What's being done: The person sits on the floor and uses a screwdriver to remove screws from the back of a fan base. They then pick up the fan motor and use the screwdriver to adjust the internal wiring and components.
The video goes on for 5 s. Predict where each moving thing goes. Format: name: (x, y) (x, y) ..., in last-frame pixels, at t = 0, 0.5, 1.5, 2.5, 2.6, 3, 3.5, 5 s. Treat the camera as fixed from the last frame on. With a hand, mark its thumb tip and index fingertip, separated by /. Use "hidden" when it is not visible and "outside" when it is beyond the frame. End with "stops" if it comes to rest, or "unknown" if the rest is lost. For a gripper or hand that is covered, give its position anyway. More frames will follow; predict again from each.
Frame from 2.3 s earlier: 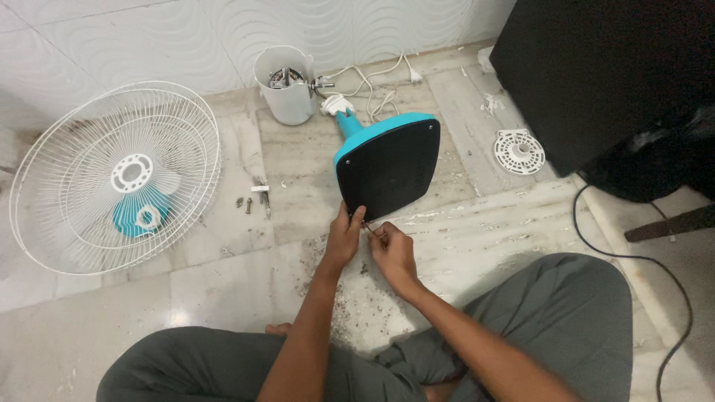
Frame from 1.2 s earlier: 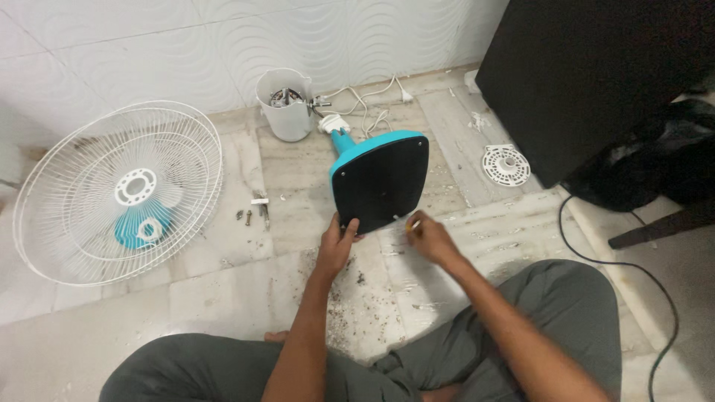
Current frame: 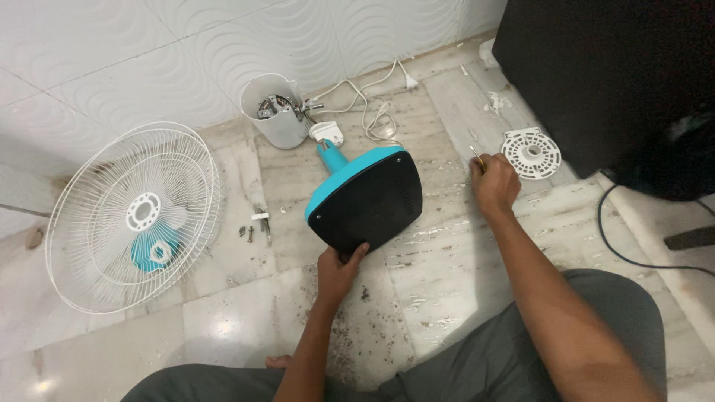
yellow-handled screwdriver: (479, 161) (450, 208) (438, 218) (416, 221) (418, 221) (421, 217) (423, 220) (435, 217)
left hand: (366, 245)/(354, 254) (358, 244)/(341, 227) stops
right hand: (474, 165)/(479, 163) (432, 213)/(436, 212) (416, 219)/(419, 216) stops

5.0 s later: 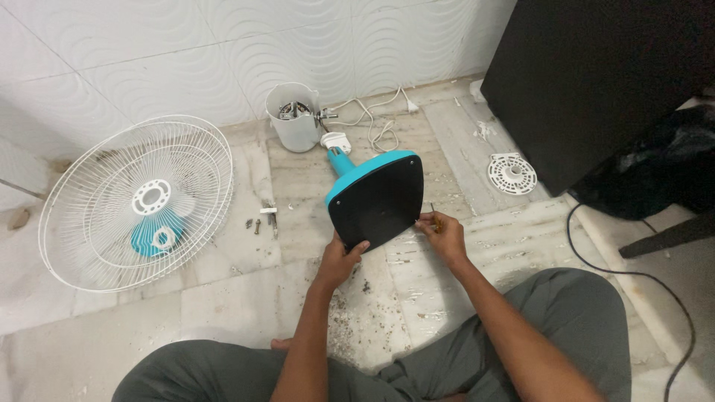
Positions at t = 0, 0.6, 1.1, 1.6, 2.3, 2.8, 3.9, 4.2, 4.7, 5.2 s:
yellow-handled screwdriver: (436, 220) (435, 224) (433, 237) (429, 232) stops
right hand: (418, 224)/(420, 219) (416, 225)/(420, 216) (432, 241)/(437, 236) (429, 238)/(433, 233) (428, 236)/(432, 231) (430, 231)/(426, 238) (432, 225)/(423, 238) (423, 235)/(429, 234) (433, 223)/(425, 234) (430, 227)/(431, 234)

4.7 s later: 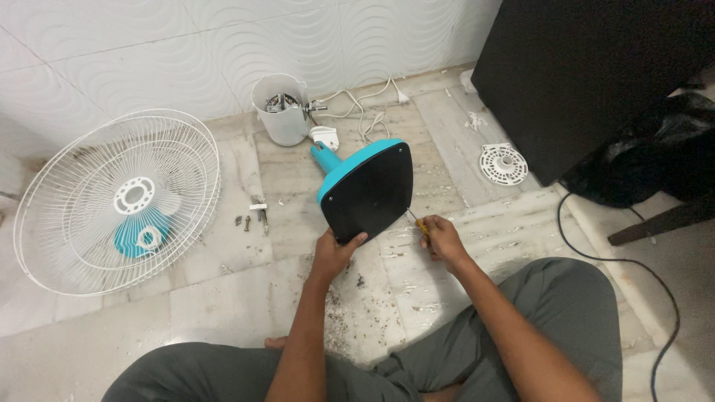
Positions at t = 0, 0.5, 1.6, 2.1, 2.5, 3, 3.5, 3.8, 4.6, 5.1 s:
right hand: (426, 216)/(418, 227) (423, 220)/(424, 227) (423, 220)/(422, 226) (417, 222)/(425, 223) (420, 225)/(426, 220) (429, 217)/(420, 227) (411, 222)/(422, 221) (416, 219)/(420, 223) (416, 219)/(421, 221) (422, 217)/(418, 224)

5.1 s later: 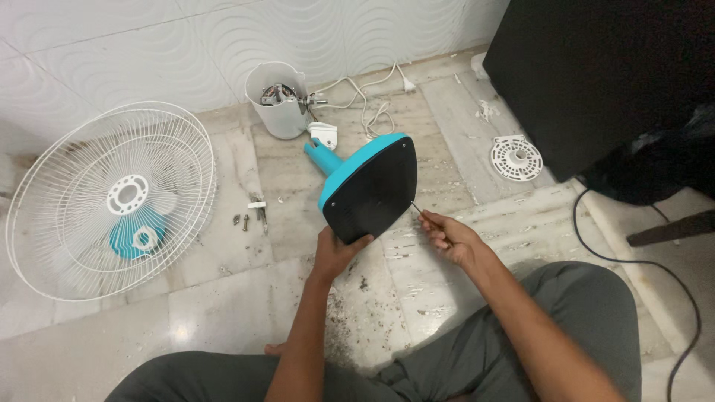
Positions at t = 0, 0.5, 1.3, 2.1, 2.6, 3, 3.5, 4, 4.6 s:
turquoise fan base with black underside: (365, 183) (363, 184) (364, 183) (364, 184) (362, 183) (363, 182) (365, 181) (361, 189) (399, 183)
yellow-handled screwdriver: (425, 217) (422, 215) (427, 217) (423, 213) (419, 210) (422, 208) (421, 215) (471, 204) (431, 210)
left hand: (372, 238)/(361, 226) (369, 236)/(359, 224) (370, 238)/(360, 226) (370, 238)/(360, 223) (368, 237)/(358, 226) (370, 238)/(358, 226) (371, 237)/(359, 227) (358, 215)/(336, 194) (404, 226)/(382, 195)
right hand: (427, 213)/(423, 220) (419, 218)/(425, 216) (423, 211)/(420, 219) (421, 211)/(424, 219) (417, 210)/(421, 215) (420, 208)/(420, 216) (420, 213)/(420, 221) (470, 191)/(455, 189) (417, 201)/(425, 197)

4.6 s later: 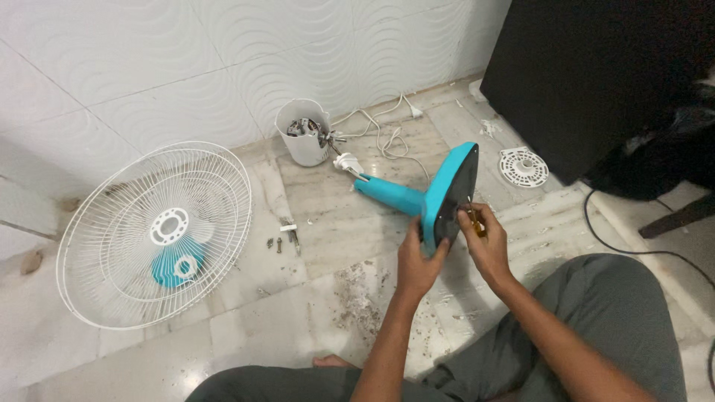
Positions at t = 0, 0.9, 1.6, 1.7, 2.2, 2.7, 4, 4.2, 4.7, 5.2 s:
turquoise fan base with black underside: (440, 199) (462, 177) (470, 179) (471, 179) (477, 187) (484, 185) (489, 187) (492, 188) (539, 186) (535, 182)
yellow-handled screwdriver: (476, 221) hidden hidden hidden hidden hidden (437, 264) stops
fan motor in white housing: (304, 132) (304, 132) (315, 134) (318, 136) (329, 180) (338, 234) (333, 228) (335, 233) (345, 232) (345, 234)
white plastic neck bracket: (347, 164) (347, 164) (347, 164) (347, 164) (372, 190) (374, 221) (372, 212) (374, 215) (407, 227) (402, 231)
left hand: (448, 238)/(424, 212) (354, 199)/(329, 182) (322, 121)/(323, 123) (329, 124)/(331, 124) (344, 174)/(345, 173) (352, 224)/(351, 224) (316, 208)/(324, 215) (336, 217)/(338, 219) (358, 223)/(356, 226) (363, 222)/(360, 227)
right hand: (458, 214)/(463, 211) (445, 216)/(484, 173) (452, 217)/(491, 176) (453, 216)/(491, 176) (468, 216)/(500, 180) (488, 210)/(519, 178) (429, 229)/(424, 208) (449, 216)/(430, 189) (487, 223)/(471, 196) (419, 243)/(404, 219)

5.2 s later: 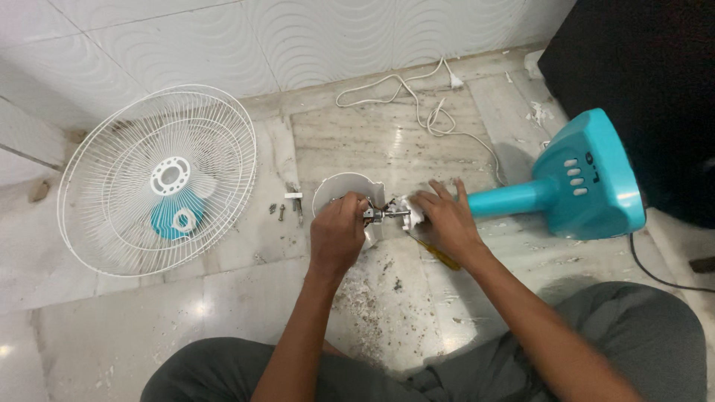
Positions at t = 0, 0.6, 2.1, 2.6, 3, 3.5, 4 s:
left hand: (364, 200)/(361, 205) (358, 195)/(356, 200) (355, 197)/(356, 205) (359, 200)/(356, 201) (363, 193)/(351, 175) (362, 193)/(355, 184) (363, 198)/(357, 188)
right hand: (425, 228)/(413, 200) (428, 222)/(425, 211) (412, 221)/(403, 201) (417, 221)/(417, 206) (408, 228)/(408, 211) stops

